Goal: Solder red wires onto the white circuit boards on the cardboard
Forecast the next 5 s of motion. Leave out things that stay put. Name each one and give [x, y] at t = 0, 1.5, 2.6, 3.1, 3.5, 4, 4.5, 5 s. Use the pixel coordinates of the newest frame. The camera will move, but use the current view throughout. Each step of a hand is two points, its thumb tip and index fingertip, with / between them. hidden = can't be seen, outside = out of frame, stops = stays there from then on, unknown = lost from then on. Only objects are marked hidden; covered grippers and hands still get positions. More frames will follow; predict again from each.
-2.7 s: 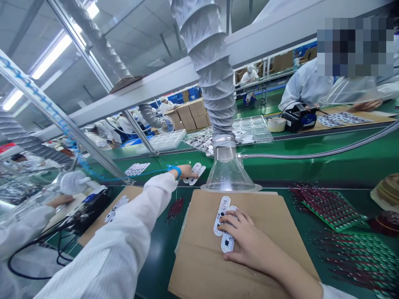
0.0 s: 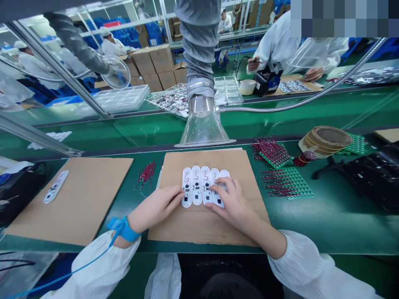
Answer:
black soldering iron: hidden [371, 199] [273, 205] [277, 208] [271, 206] [267, 206] [260, 202] [258, 202]
left hand: [184, 194]/[180, 203] [188, 178]/[185, 182] [184, 177]/[182, 181] [185, 176]/[183, 180] [184, 176]/[182, 180] [185, 177]/[183, 181] [181, 173]/[179, 177] [183, 175]/[181, 179]
right hand: [207, 202]/[209, 190] [292, 186]/[294, 180] [262, 197]/[260, 199] [267, 197]/[264, 200] [261, 195]/[259, 200] [256, 196]/[254, 200] [251, 191]/[250, 197] [246, 192]/[246, 197]

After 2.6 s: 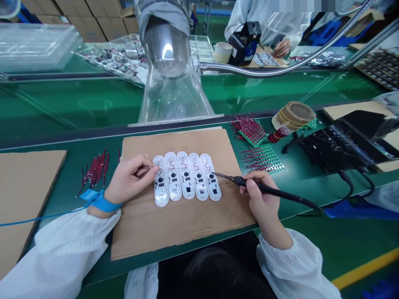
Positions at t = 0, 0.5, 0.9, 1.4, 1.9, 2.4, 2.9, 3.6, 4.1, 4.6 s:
black soldering iron: [259, 186] [263, 188] [257, 186] [253, 188] [247, 185] [244, 185] [241, 185] [233, 179] [229, 179] [228, 179]
thin solder wire: [165, 169] [166, 169] [164, 169] [167, 170] [161, 165] [162, 167] [159, 165] [152, 161] stops
left hand: [156, 168]/[153, 173] [156, 167]/[154, 173] [156, 166]/[153, 172] [157, 168]/[155, 173] [150, 164]/[148, 169] [154, 166]/[151, 171] [151, 164]/[148, 170] [143, 159]/[140, 165] stops
right hand: [248, 179]/[245, 181] [253, 178]/[249, 181] [247, 177]/[244, 182] [242, 179]/[239, 183] [238, 175]/[235, 181] [232, 176]/[231, 180] [229, 176]/[228, 180] [227, 172]/[226, 177] [217, 173]/[217, 175] [218, 173]/[218, 175]

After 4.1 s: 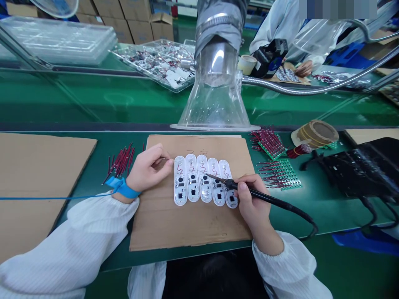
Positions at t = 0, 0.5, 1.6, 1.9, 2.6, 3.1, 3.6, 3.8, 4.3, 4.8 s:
black soldering iron: [248, 189] [248, 190] [249, 195] [239, 190] [237, 191] [228, 191] [233, 192] [225, 194] [217, 194] [218, 194]
thin solder wire: [178, 163] [177, 162] [171, 160] [171, 161] [170, 161] [172, 164] [159, 164] [163, 168] [166, 170] [162, 169]
left hand: [171, 160]/[168, 166] [170, 159]/[167, 165] [163, 156]/[159, 162] [163, 156]/[160, 162] [164, 157]/[161, 164] [164, 159]/[162, 165] [149, 160]/[148, 167] [152, 164]/[150, 170] [156, 167]/[155, 173] [152, 166]/[151, 172]
right hand: [236, 182]/[235, 184] [238, 182]/[236, 184] [238, 186]/[237, 186] [226, 180]/[224, 183] [225, 182]/[223, 184] [216, 184]/[214, 185] [220, 186]/[219, 185] [216, 185]/[215, 185] [207, 186]/[206, 187] [207, 190]/[208, 187]

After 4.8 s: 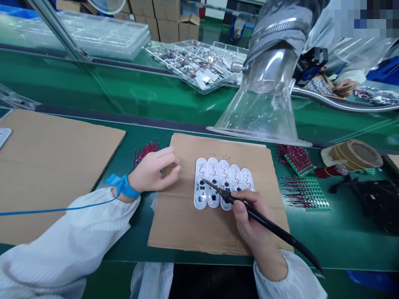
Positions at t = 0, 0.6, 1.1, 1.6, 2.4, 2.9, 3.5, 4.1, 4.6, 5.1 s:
white oval circuit board: [237, 187] [237, 187] [237, 187] [232, 179] stops
white oval circuit board: [213, 183] [213, 183] [213, 183] [211, 177] stops
white oval circuit board: [201, 184] [201, 184] [201, 184] [198, 175] stops
black soldering iron: [244, 207] [240, 206] [283, 212] [262, 214] [286, 238] [309, 239] [301, 240] stops
thin solder wire: [186, 170] [188, 172] [186, 170] [195, 173] [216, 193] [202, 182] stops
left hand: [177, 165]/[175, 172] [179, 167]/[178, 172] [180, 169]/[178, 174] [189, 170]/[185, 173] [207, 187]/[205, 193] [195, 177]/[194, 183] [196, 179]/[193, 185] stops
right hand: [234, 200]/[231, 196] [225, 198]/[224, 195] [267, 204]/[259, 195] [241, 205]/[246, 194] [266, 220]/[266, 218] [298, 226]/[294, 227] [287, 228]/[286, 227] stops

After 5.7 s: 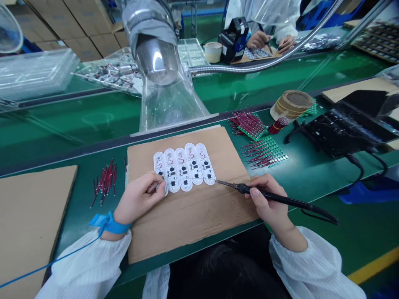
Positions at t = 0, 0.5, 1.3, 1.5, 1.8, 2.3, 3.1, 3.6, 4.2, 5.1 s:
black soldering iron: [261, 194] [261, 193] [257, 194] [256, 194] [250, 192] [245, 193] [245, 193] [242, 194] stops
thin solder wire: [170, 182] [170, 182] [170, 182] [170, 183] [162, 178] [164, 179] [165, 179] [165, 181] [166, 181] [147, 182]
left hand: [162, 182]/[161, 188] [161, 183]/[161, 189] [161, 183]/[161, 189] [161, 183]/[161, 189] [154, 180]/[153, 186] [154, 182]/[154, 188] [156, 182]/[154, 189] [156, 183]/[154, 190] [156, 183]/[155, 190] [135, 182]/[134, 189]
right hand: [249, 187]/[248, 188] [248, 187]/[247, 187] [242, 189]/[243, 188] [241, 190]/[242, 189] [240, 186]/[239, 185] [232, 187]/[232, 187] [231, 188]/[232, 187] [227, 189]/[227, 188] stops

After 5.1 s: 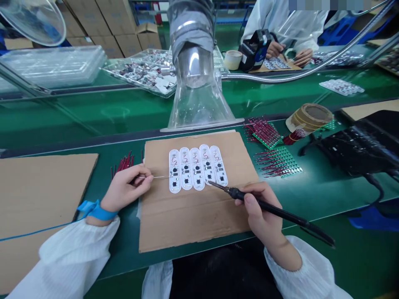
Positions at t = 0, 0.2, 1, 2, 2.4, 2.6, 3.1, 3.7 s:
black soldering iron: [254, 201] [235, 202] [232, 202] [231, 201] [229, 201] [234, 202] [233, 201] [228, 201]
left hand: [151, 175]/[149, 182] [150, 178]/[148, 184] [154, 181]/[153, 187] stops
right hand: [241, 193]/[239, 192] [222, 196]/[222, 193] [220, 196]/[220, 194] [220, 197]/[220, 194] [218, 197]/[219, 194] [222, 197]/[223, 194] [221, 196]/[221, 193] [216, 198]/[217, 195]

